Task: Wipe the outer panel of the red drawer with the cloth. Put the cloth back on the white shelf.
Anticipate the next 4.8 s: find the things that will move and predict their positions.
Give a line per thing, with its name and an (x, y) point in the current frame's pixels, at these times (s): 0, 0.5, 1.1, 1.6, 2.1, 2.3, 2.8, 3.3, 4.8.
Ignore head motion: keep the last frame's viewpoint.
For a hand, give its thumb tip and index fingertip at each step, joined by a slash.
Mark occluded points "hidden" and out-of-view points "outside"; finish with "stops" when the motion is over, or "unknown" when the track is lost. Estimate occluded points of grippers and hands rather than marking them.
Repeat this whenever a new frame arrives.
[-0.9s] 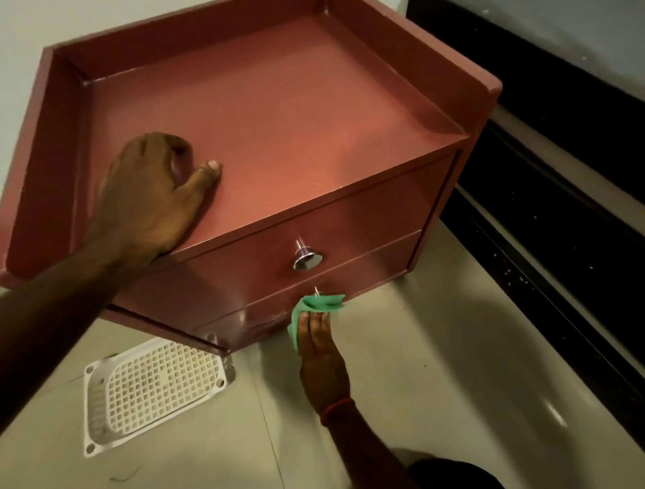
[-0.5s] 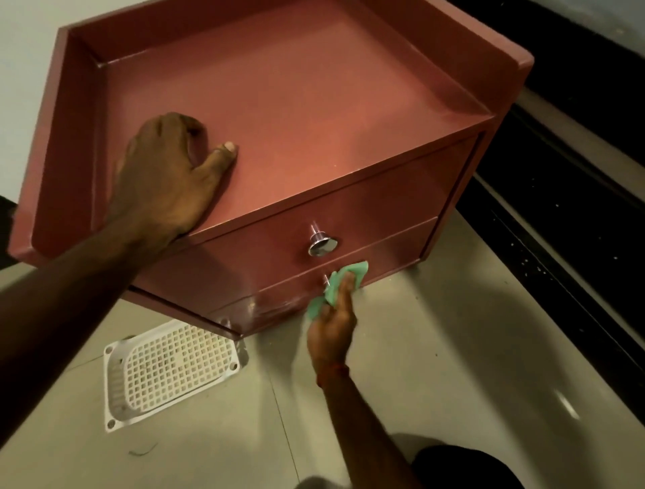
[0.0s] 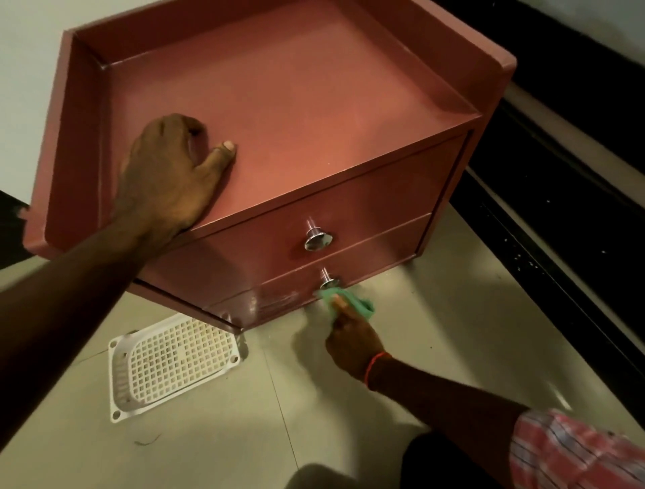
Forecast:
green cloth: (346, 300) (306, 300) (252, 316) (341, 261) (335, 298) (351, 295) (293, 186) (271, 110) outside
left hand: (231, 138)/(201, 126) (229, 137)/(199, 124) (230, 138)/(202, 126) (230, 140)/(200, 123) (229, 139)/(198, 123) (229, 140)/(199, 125) (229, 141)/(200, 129) (200, 117)/(205, 155) unknown
right hand: (338, 333)/(340, 332) (307, 298)/(317, 282) (275, 299)/(272, 287) (341, 296)/(340, 259) (346, 297)/(334, 280) (348, 299)/(352, 282) (305, 232)/(300, 174) (273, 158)/(258, 150) (84, 455)/(35, 445)

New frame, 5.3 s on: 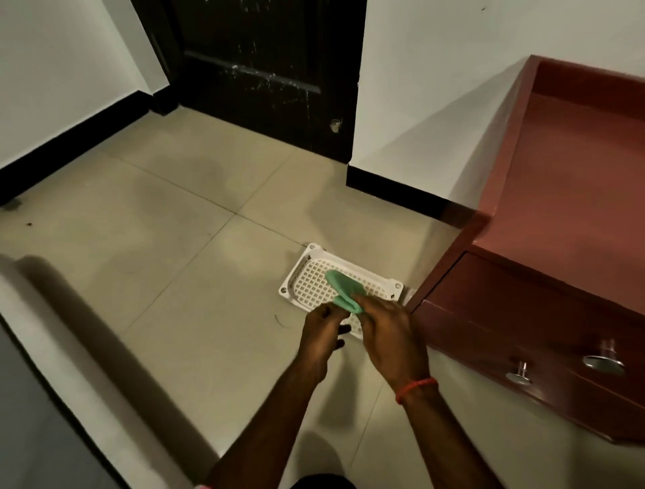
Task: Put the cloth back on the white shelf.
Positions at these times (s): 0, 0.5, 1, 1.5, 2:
green cloth: (347, 290) (337, 279) (332, 292) (338, 266) (339, 286)
right hand: (364, 316)/(352, 292) (356, 310)/(341, 287) (342, 324)/(336, 300) (351, 292)/(343, 275) (353, 325)/(349, 306)

